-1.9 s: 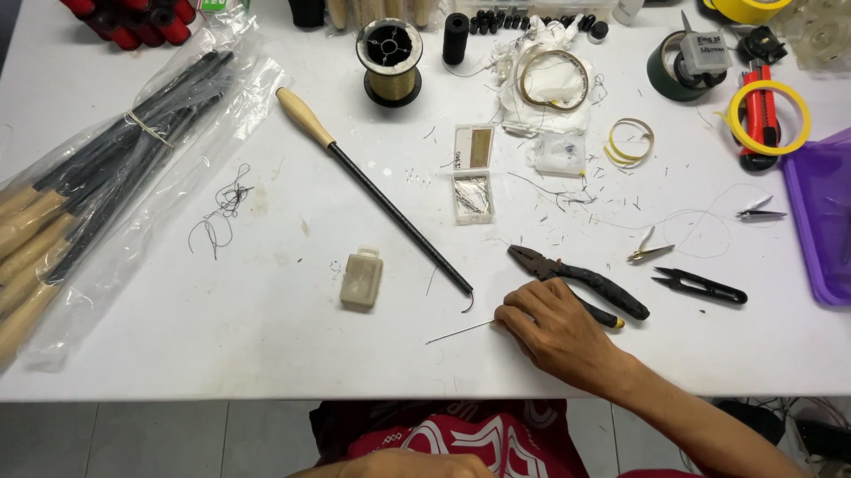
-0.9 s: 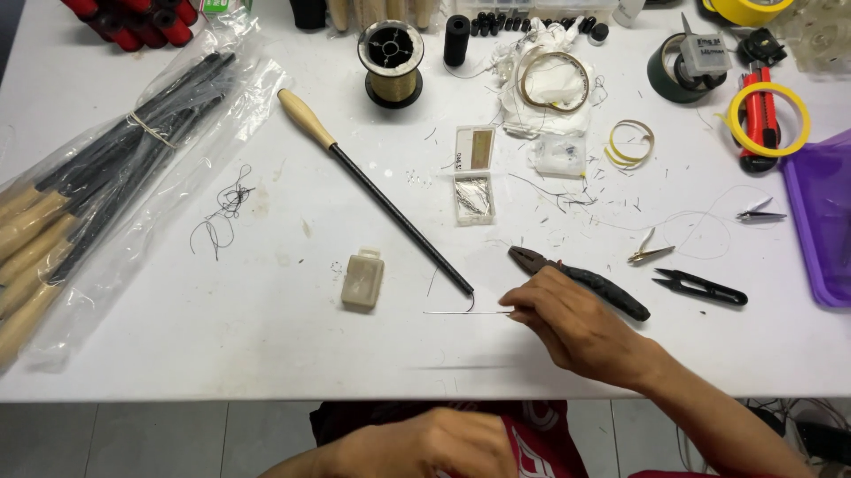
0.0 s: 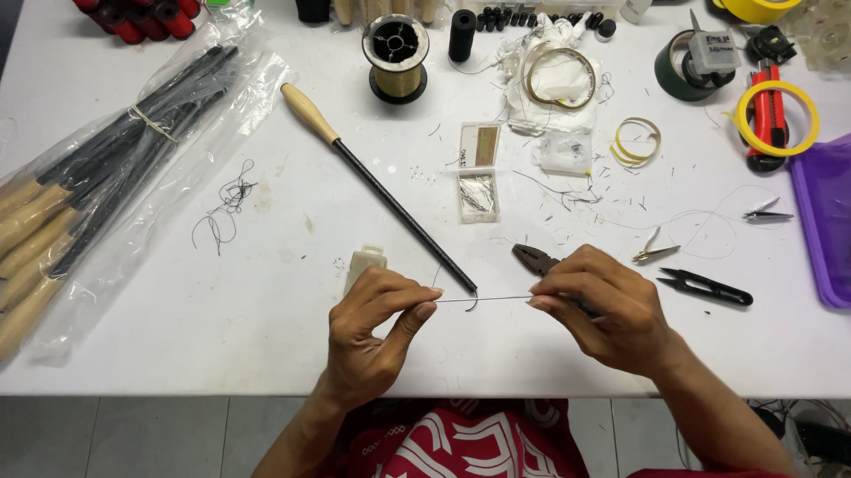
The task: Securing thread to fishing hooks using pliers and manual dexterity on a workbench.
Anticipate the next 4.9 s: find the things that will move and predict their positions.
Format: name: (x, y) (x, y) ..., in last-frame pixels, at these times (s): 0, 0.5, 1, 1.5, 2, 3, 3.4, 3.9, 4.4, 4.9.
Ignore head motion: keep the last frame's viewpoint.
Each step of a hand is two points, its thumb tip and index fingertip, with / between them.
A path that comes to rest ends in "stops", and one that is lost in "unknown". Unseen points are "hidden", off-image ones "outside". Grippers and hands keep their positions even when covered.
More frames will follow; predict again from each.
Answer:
long thin metal needle: (481, 299) (486, 335) (448, 294) (299, 254) (309, 256) stops
left hand: (431, 303)/(437, 295) (500, 364)/(502, 321) (441, 307)/(447, 319) (298, 266)/(321, 278) (306, 265)/(328, 276) (309, 266)/(331, 277) stops
right hand: (535, 299)/(540, 291) (518, 310)/(532, 315) (523, 283)/(508, 272) (586, 101)/(574, 87) (588, 129)/(567, 98) (495, 218)/(474, 190) (490, 238)/(471, 218) (489, 244)/(471, 225) (492, 245)/(474, 229) (482, 227)/(476, 179)

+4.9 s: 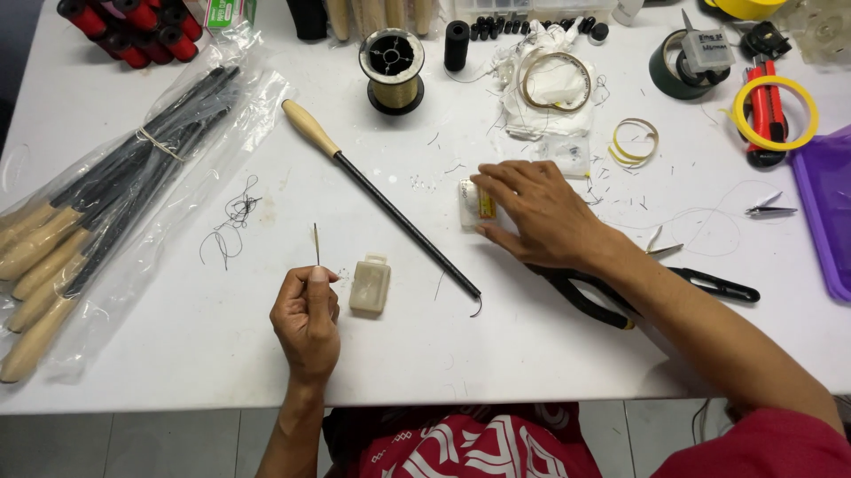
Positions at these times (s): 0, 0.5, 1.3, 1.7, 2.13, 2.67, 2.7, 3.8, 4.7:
long thin metal needle: (318, 263) (307, 251) (316, 253) (357, 248) (343, 240) (489, 247) (495, 250) (712, 113) (668, 136)
clear hook box with yellow-red label: (477, 204) (551, 159) (626, 73) stops
small beige translucent case: (370, 287) (370, 287) (370, 287) (367, 282) (354, 275) stops
left hand: (316, 273)/(338, 283) (307, 269)/(322, 253) (317, 269)/(333, 265) (390, 285)/(355, 259) (350, 269)/(337, 249) (479, 268)/(479, 272) (485, 270)/(485, 274) (485, 285)/(478, 285) (477, 277)/(471, 277)
right hand: (481, 228)/(473, 181) (551, 191)/(548, 135) (617, 89)/(631, 41) (601, 202)/(600, 168) (610, 206)/(611, 183) (511, 258)/(493, 233) (511, 254)/(493, 230) (739, 133)/(750, 135) (690, 154)/(693, 153)

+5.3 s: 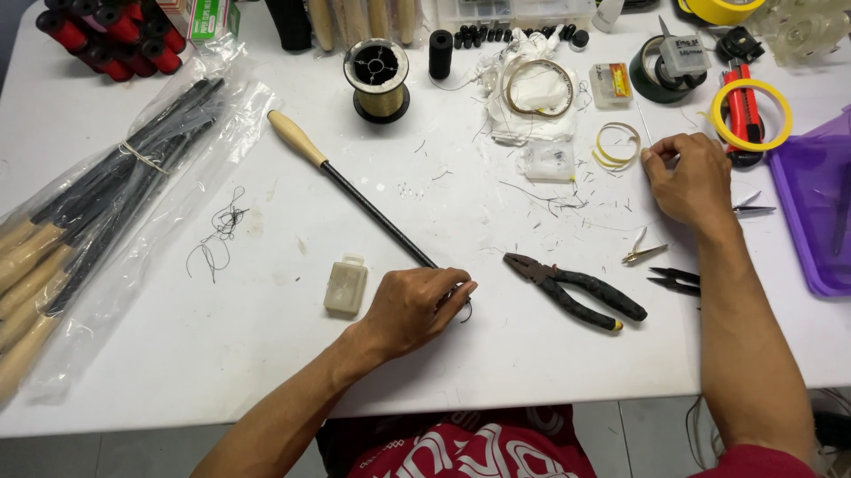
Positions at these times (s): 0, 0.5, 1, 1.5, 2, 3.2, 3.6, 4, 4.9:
small beige translucent case: (346, 287) (346, 287) (346, 287) (346, 287) (346, 287) (348, 292) (333, 287) (332, 282) (328, 272)
left hand: (469, 284)/(461, 288) (468, 284)/(461, 288) (466, 282)/(458, 284) (433, 293)/(458, 281) (440, 293)/(458, 277) (358, 322)/(360, 265) (348, 315)/(350, 257) (359, 314)/(346, 246) (343, 282)/(332, 241)
right hand: (645, 153)/(652, 158) (641, 145)/(654, 153) (573, 92)/(574, 93) (586, 152)/(584, 153) (611, 169)/(608, 170) (700, 150)/(692, 156) (712, 124)/(715, 124) (704, 74)/(724, 62) (650, 99)/(659, 82)

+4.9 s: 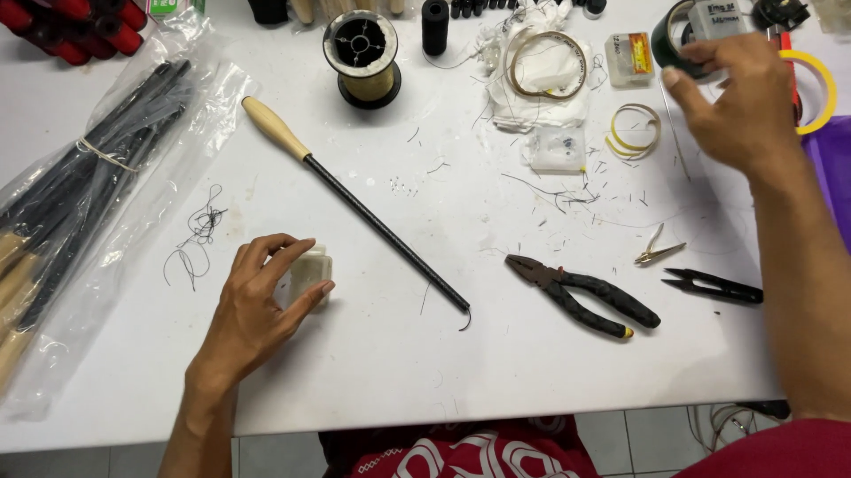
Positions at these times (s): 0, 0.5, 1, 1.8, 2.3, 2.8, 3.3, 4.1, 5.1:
clear box with black handwriting: (721, 20) (718, 25) (689, 37) (554, 181) (487, 226) (483, 224) (481, 224) (484, 222) (483, 203)
left hand: (325, 288)/(312, 244) (328, 286)/(313, 244) (323, 283)/(308, 242) (337, 275)/(324, 239) (454, 266)/(460, 209) (471, 247)/(482, 199) (470, 245)/(485, 185) (468, 245)/(457, 150) (472, 227)/(469, 163)
right hand: (669, 74)/(682, 53) (704, 41)/(760, 24) (658, 62)/(728, 12) (536, 210)/(571, 160) (485, 246)/(497, 197) (494, 242)/(482, 216) (496, 239)/(483, 217) (491, 156)/(491, 147) (598, 146)/(611, 127)

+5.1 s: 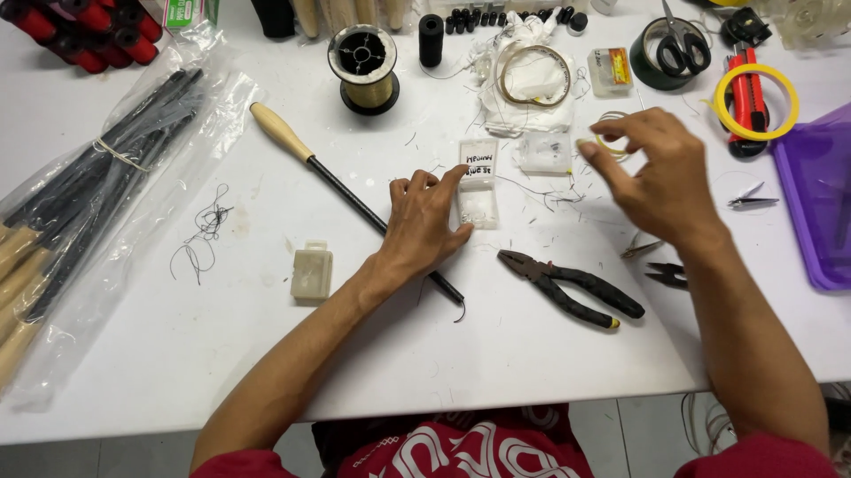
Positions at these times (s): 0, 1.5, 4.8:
left hand: (467, 228)/(464, 167) (327, 168)/(319, 150) (126, 173)/(115, 161)
right hand: (583, 148)/(594, 131) (761, 112)/(761, 105) unknown

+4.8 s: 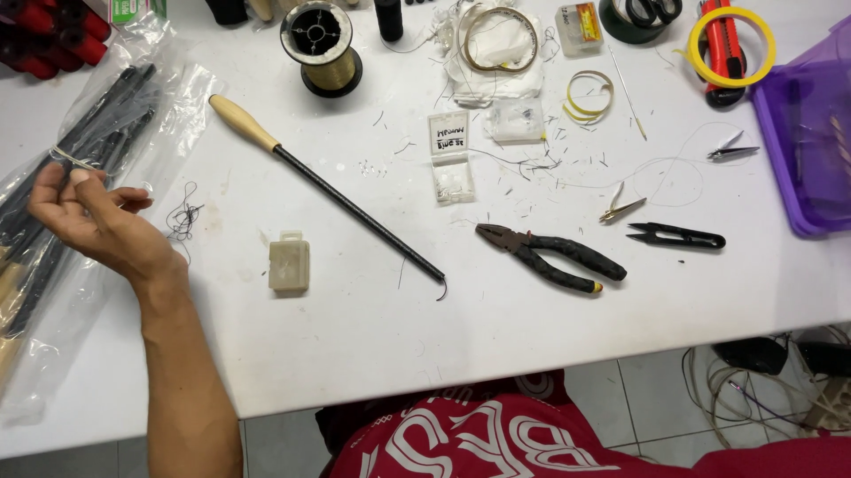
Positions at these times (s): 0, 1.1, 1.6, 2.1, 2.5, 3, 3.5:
left hand: (75, 181)/(63, 170) (239, 182)/(238, 210) (230, 177)/(230, 202) (98, 166)/(108, 181) (94, 167)/(109, 183) (120, 167)/(127, 180) (149, 165)/(155, 176)

